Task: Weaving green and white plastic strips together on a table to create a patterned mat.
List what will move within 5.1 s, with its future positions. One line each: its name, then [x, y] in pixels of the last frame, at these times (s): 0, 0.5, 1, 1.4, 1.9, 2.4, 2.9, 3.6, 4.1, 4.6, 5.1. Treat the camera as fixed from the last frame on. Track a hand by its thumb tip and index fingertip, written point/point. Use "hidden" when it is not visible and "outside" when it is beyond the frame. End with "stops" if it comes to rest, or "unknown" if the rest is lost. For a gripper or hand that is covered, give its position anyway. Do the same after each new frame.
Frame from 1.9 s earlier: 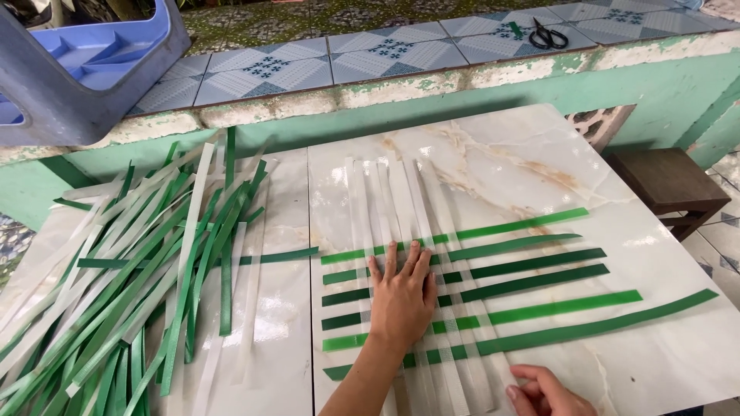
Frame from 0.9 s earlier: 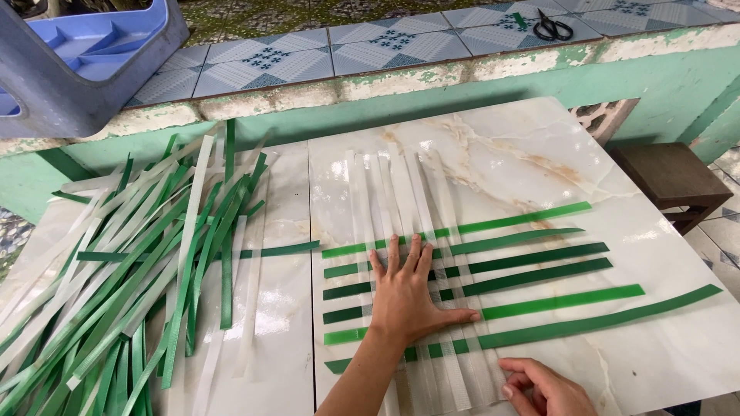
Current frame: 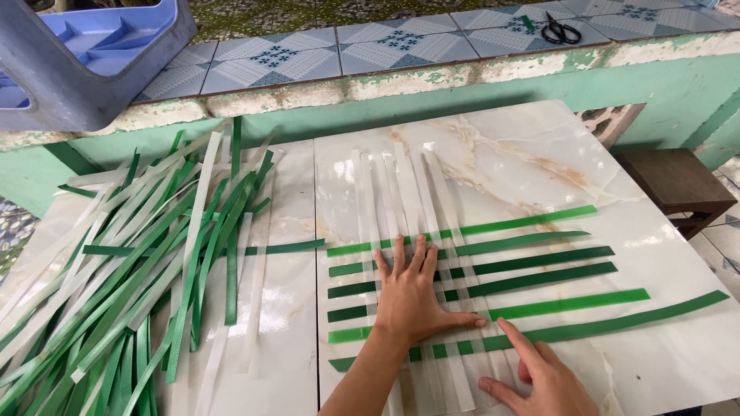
right hand: [480, 380]/[504, 320] [477, 381]/[489, 312] [481, 375]/[488, 307] [484, 376]/[487, 312] [483, 379]/[488, 320] [486, 380]/[486, 319] [488, 286]/[479, 280] [488, 295]/[475, 280] [494, 314]/[488, 307] [506, 328]/[491, 329] [500, 322]/[489, 327]

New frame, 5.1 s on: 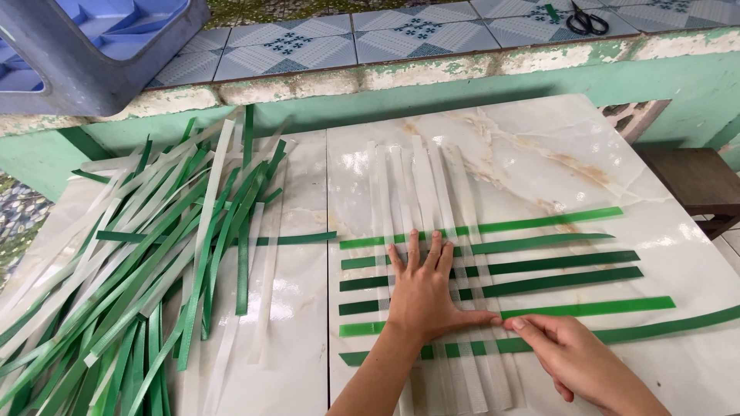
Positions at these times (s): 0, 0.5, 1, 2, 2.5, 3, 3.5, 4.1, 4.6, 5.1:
right hand: [517, 321]/[504, 326] [517, 295]/[498, 290] [503, 280]/[492, 275] [483, 249]/[470, 224] [478, 276]/[467, 226] [484, 286]/[467, 225] stops

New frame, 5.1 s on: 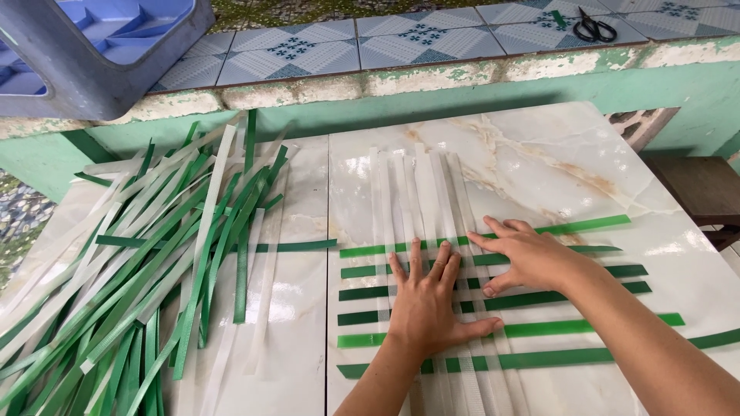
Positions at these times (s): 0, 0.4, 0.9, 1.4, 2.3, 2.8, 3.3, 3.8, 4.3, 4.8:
left hand: [501, 324]/[456, 254] [407, 245]/[403, 225] [338, 269]/[354, 270] [337, 265]/[364, 269] [428, 330]/[395, 280] [418, 313]/[392, 293] [427, 295]/[376, 253] [423, 295]/[374, 253] stops
right hand: [487, 298]/[468, 234] [509, 236]/[505, 226] [506, 258]/[503, 278] [498, 253]/[495, 273] [469, 335]/[480, 272] [474, 314]/[482, 280] [460, 293]/[474, 246] stops

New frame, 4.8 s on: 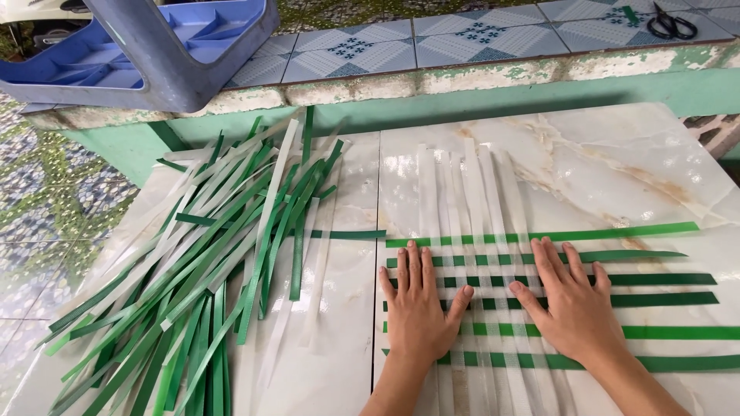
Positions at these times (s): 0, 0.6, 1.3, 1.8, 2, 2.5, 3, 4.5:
long tapered green plastic strip: [265, 253] [265, 253] [265, 253] [265, 253] [265, 253] [268, 268] [183, 286] [621, 224]
left hand: [469, 287]/[424, 247] [393, 267]/[384, 247] [252, 285]/[245, 277] [220, 272]/[218, 271] [247, 288]/[244, 290] [252, 300]/[248, 295] [171, 298]/[177, 300] [381, 358]/[361, 329]
right hand: [513, 288]/[528, 244] [513, 287]/[528, 246] [513, 286]/[527, 245] [513, 287]/[527, 245] [513, 287]/[527, 246] [512, 287]/[527, 246] [512, 288]/[528, 246] [612, 225]/[596, 235]

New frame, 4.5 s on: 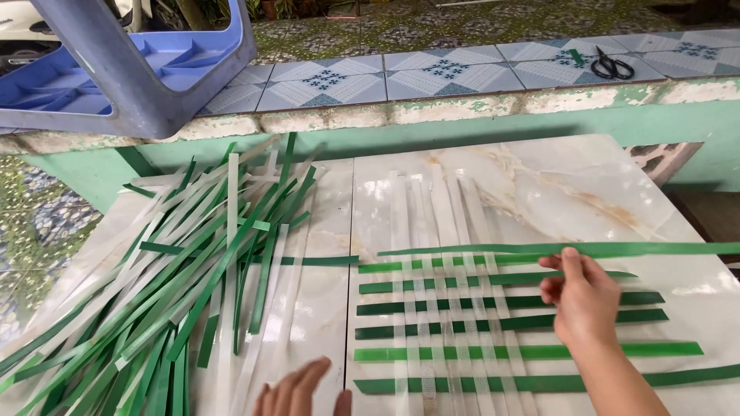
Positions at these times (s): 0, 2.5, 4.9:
long tapered green plastic strip: [572, 248] [172, 282] [172, 282]
left hand: [352, 390]/[332, 360] [261, 309]/[250, 296] unknown
right hand: [567, 249]/[553, 259] [593, 379]/[579, 385] [682, 407]/[603, 393]

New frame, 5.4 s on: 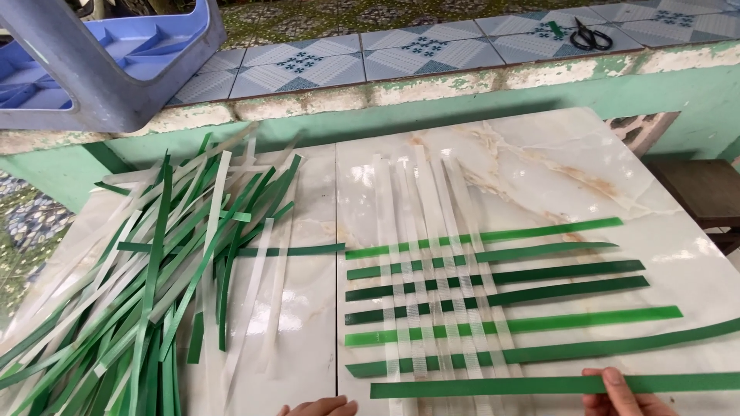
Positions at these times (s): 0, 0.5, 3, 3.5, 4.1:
green plastic strip: [578, 385] [561, 383] [583, 405] [633, 415] outside
right hand: [605, 361]/[587, 379] [566, 372]/[551, 379] [561, 415]/[537, 402] unknown

